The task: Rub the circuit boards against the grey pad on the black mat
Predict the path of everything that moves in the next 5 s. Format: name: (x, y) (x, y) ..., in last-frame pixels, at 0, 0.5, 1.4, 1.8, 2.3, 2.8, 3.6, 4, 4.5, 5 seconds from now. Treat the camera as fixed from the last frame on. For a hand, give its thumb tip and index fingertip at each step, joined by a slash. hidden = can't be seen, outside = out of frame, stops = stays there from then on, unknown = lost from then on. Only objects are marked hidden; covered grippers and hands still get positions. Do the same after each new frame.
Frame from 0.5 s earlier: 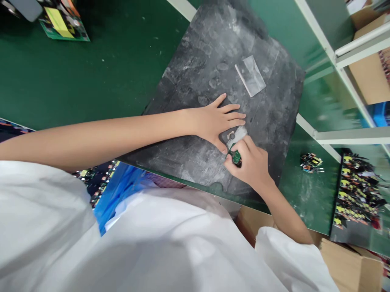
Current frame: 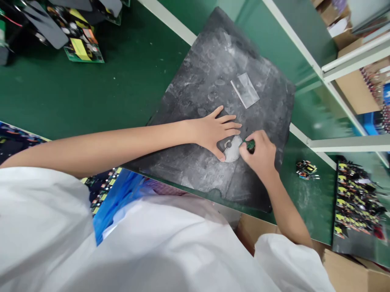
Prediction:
small green circuit board with yellow transformer: (250, 146) (251, 152) (241, 166) (241, 167) (243, 150) (248, 142) (247, 142) (249, 142) (248, 143) (240, 153)
left hand: (227, 159)/(241, 134) (225, 161)/(241, 135) (225, 161)/(241, 136) (225, 161)/(241, 135) (225, 159)/(241, 135) (224, 161)/(240, 136) (223, 162)/(242, 136) (224, 163)/(241, 136) stops
right hand: (242, 150)/(244, 149) (243, 151)/(245, 150) (239, 159)/(242, 158) (239, 159)/(242, 158) (237, 151)/(240, 150) (240, 144)/(243, 144) (240, 146)/(242, 146) (241, 146)/(243, 145) (241, 144)/(244, 143) (236, 150)/(239, 149)

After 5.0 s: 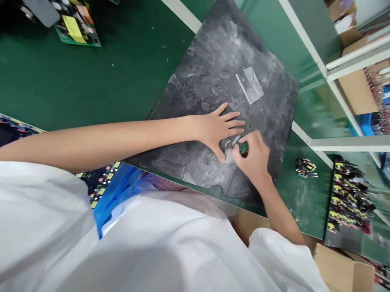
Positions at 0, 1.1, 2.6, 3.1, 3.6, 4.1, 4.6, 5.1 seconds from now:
small green circuit board with yellow transformer: (243, 148) (243, 156) (262, 152) (235, 165) (240, 152) (236, 156) (229, 165) (238, 155)
right hand: (239, 146)/(242, 144) (235, 156)/(238, 156) (254, 150)/(257, 150) (230, 161)/(233, 161) (232, 154)/(235, 154) (231, 155)/(234, 154) (228, 158)/(231, 158) (233, 156)/(235, 156)

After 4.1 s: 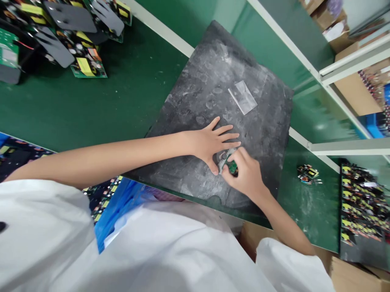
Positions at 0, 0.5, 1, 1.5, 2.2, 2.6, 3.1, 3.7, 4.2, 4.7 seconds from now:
small green circuit board with yellow transformer: (232, 167) (226, 176) (235, 166) (238, 162) (231, 178) (231, 181) (232, 177) (241, 163) (240, 171) (242, 169)
right hand: (227, 165)/(230, 165) (224, 169)/(227, 168) (229, 167)/(232, 166) (231, 164)/(234, 164) (227, 175)/(230, 175) (228, 174)/(231, 173) (228, 173)/(230, 172) (235, 164)/(237, 164) stops

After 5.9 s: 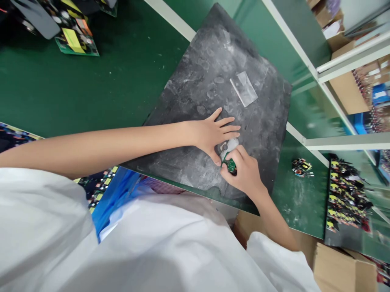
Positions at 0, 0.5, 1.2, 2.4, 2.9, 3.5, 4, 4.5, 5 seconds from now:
small green circuit board with yellow transformer: (231, 165) (229, 165) (233, 160) (248, 139) (254, 149) (255, 131) (254, 144) (251, 146) (248, 155)
left hand: (222, 161)/(240, 136) (224, 159)/(240, 134) (224, 157)/(241, 133) (224, 159)/(241, 132) (241, 151)/(245, 139) (251, 137)/(246, 136) (248, 148)/(241, 148) (249, 153)/(237, 148) (242, 163)/(233, 157)
right hand: (226, 163)/(229, 162) (223, 163)/(226, 163) (228, 158)/(231, 157) (242, 139)/(244, 138) (261, 138)/(251, 143) (269, 145)/(263, 131) (246, 153)/(259, 131) (243, 151)/(253, 131) (236, 157)/(244, 147)

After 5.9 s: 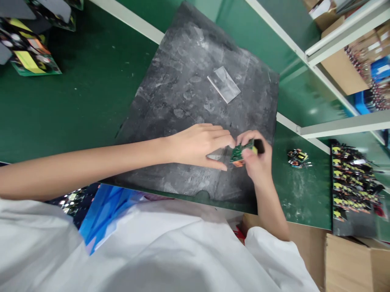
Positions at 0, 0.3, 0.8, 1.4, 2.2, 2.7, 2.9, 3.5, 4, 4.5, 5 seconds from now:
small green circuit board with yellow transformer: (245, 152) (261, 141) (221, 163) (223, 161) (223, 163) (221, 155) (216, 168) (218, 166) (221, 156) (217, 164) (212, 173)
left hand: (226, 167)/(228, 150) (217, 162)/(224, 130) (206, 177)/(224, 142) (204, 175)/(223, 142) (204, 174)/(223, 141) (203, 175)/(223, 142) (203, 176)/(223, 143) (204, 174)/(223, 142) stops
right hand: (242, 149)/(245, 147) (279, 132)/(260, 136) (211, 169)/(218, 159) (213, 167)/(221, 153) (213, 166)/(222, 161) (211, 162)/(220, 154) (209, 168)/(217, 160) (210, 164)/(216, 160) (210, 162)/(217, 158) (208, 165)/(215, 161) (206, 170)/(212, 166)

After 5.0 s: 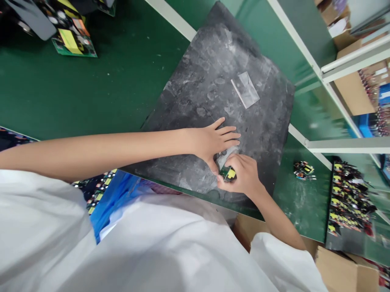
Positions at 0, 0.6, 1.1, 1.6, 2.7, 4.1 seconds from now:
small green circuit board with yellow transformer: (229, 173) (241, 158) (232, 168) (231, 166) (232, 162) (236, 159)
right hand: (223, 169)/(230, 166) (228, 160)/(237, 157) (222, 167)/(230, 165) (223, 166)/(230, 163) (222, 163)/(229, 159) (224, 160)/(233, 157)

